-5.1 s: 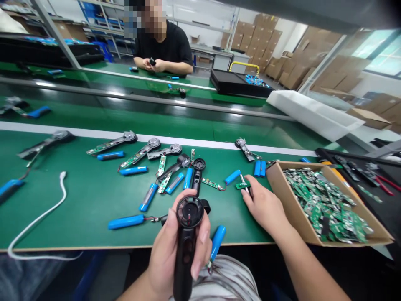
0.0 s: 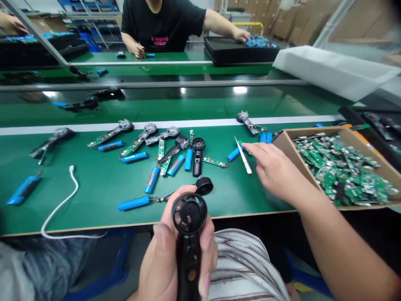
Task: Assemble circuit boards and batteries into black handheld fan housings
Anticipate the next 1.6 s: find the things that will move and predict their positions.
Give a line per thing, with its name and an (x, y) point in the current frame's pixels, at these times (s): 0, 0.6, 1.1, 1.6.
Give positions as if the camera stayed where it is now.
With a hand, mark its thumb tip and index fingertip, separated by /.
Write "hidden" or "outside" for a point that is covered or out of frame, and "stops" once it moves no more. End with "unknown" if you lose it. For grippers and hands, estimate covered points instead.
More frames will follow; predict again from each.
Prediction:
black handheld fan housing: (189, 242) (182, 219) (181, 236) (179, 242)
metal tweezers: (243, 156) (231, 143) stops
green circuit board with display: hidden (201, 223) (211, 228) (215, 233)
blue wired battery: hidden (224, 258) (222, 248) (220, 250)
left hand: (162, 216)/(195, 194) (187, 204)/(193, 176) (182, 258)/(185, 192) (187, 275)/(188, 195)
right hand: (257, 161)/(240, 154) (201, 221)/(214, 237) (214, 226)/(226, 241) (218, 229)/(227, 250)

